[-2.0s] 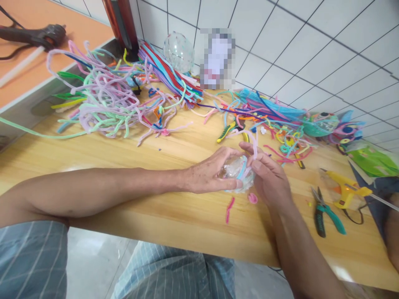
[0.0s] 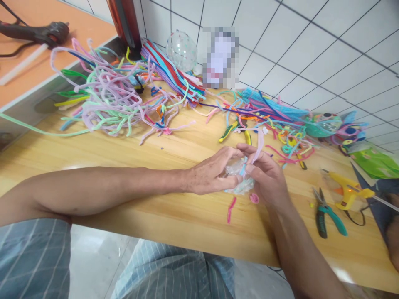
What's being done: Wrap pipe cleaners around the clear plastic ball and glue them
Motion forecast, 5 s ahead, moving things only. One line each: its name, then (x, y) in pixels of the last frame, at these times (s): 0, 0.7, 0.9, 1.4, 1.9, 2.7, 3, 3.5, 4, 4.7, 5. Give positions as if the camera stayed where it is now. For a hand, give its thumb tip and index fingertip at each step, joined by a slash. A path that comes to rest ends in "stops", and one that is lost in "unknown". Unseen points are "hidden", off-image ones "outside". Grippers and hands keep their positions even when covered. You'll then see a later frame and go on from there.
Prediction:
light pink pipe cleaner: (260, 145) (261, 144) (261, 145) (264, 145) (266, 146) (268, 147) (269, 146) (277, 148) (306, 146) (294, 145) (256, 147)
left hand: (243, 181)/(245, 161) (241, 188)/(247, 162) (240, 187)/(246, 161) (243, 184)/(246, 160) (242, 186)/(249, 161) (237, 190)/(252, 161) (238, 191)/(251, 159) (238, 191)/(251, 160) (239, 189)/(250, 158) (238, 189)/(250, 158) (235, 189)/(250, 159)
right hand: (243, 165)/(246, 162) (243, 164)/(247, 162) (244, 164)/(249, 161) (243, 167)/(248, 162) (245, 165)/(248, 163) (244, 163)/(250, 161) (244, 163)/(249, 160) (258, 161)/(258, 161) (267, 165)/(265, 166) (267, 163)/(265, 164) (320, 178)/(320, 168)

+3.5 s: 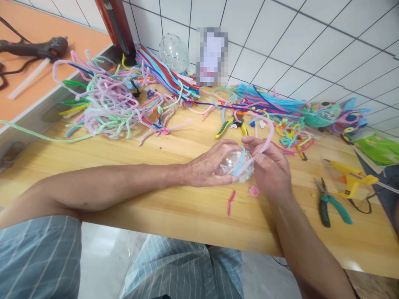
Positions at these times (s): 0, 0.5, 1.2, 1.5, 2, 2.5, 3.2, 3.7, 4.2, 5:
light pink pipe cleaner: (269, 139) (296, 134) (284, 134) (250, 140) (252, 134) (261, 130) (248, 128) (258, 123) stops
yellow hot glue gun: (353, 179) (353, 179) (353, 179) (353, 179) (353, 179) (360, 173) (291, 170) (286, 172) stops
left hand: (236, 184)/(246, 152) (236, 182)/(246, 151) (236, 182)/(245, 151) (233, 183)/(245, 152) (230, 178)/(243, 151) (233, 179)/(244, 148) (236, 178)/(243, 144) stops
right hand: (252, 153)/(253, 154) (260, 156)/(259, 157) (260, 154)/(259, 155) (314, 166)/(315, 156) (346, 208)/(349, 209) (346, 167)/(341, 173) (277, 181)/(278, 176) (273, 180)/(275, 177) stops

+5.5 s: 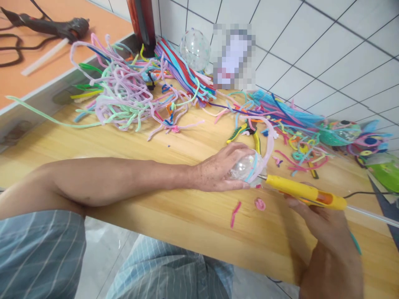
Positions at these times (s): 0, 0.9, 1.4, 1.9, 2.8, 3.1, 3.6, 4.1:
yellow hot glue gun: (305, 193) (316, 192) (331, 193) (319, 192) stops

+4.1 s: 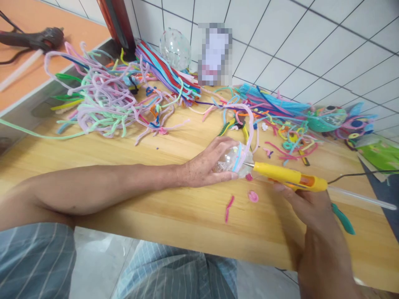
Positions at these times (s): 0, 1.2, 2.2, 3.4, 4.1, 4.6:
yellow hot glue gun: (291, 178) (308, 178) (290, 177) stops

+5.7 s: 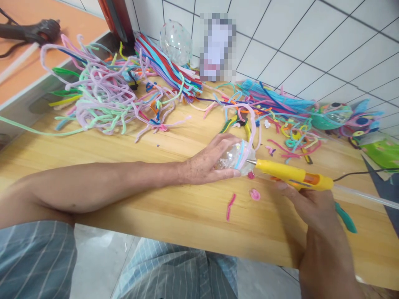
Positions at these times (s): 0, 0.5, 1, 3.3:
light pink pipe cleaner: (253, 123) (254, 122) (259, 123) (261, 120)
yellow hot glue gun: (295, 175) (294, 175) (287, 176) (282, 175)
right hand: (272, 181)/(272, 178) (273, 181)/(273, 177) (276, 181)/(280, 179) (278, 179)/(283, 180)

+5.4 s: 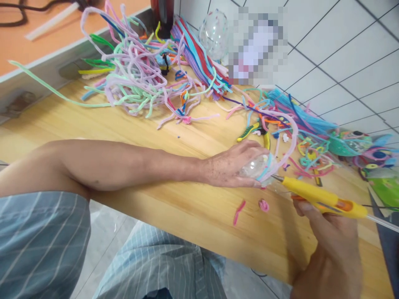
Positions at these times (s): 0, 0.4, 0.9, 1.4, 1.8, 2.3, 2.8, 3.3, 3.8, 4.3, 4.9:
light pink pipe cleaner: (294, 135) (295, 134) (286, 139) (288, 140) (292, 141) (295, 137) (309, 133) (311, 133) (307, 136) (311, 137) (301, 140)
yellow hot glue gun: (324, 199) (321, 198) outside (370, 215) stops
left hand: (261, 190)/(274, 157) (259, 189)/(273, 156) (253, 184)/(271, 156) (254, 186)/(272, 157) (256, 188)/(274, 157) (257, 189)/(274, 158) (258, 190)/(275, 158) (258, 189)/(275, 159) (255, 186)/(274, 159) (251, 183)/(273, 158) (254, 187)/(273, 158)
right hand: (294, 198)/(298, 200) (293, 198)/(299, 202) (372, 201)/(371, 203) (351, 218)/(363, 234) (284, 180)/(283, 164) (269, 171)/(271, 165) (268, 167)/(271, 170) (268, 167)/(270, 167) (267, 165)/(270, 165) (267, 165)/(272, 168) (265, 165)/(268, 165)

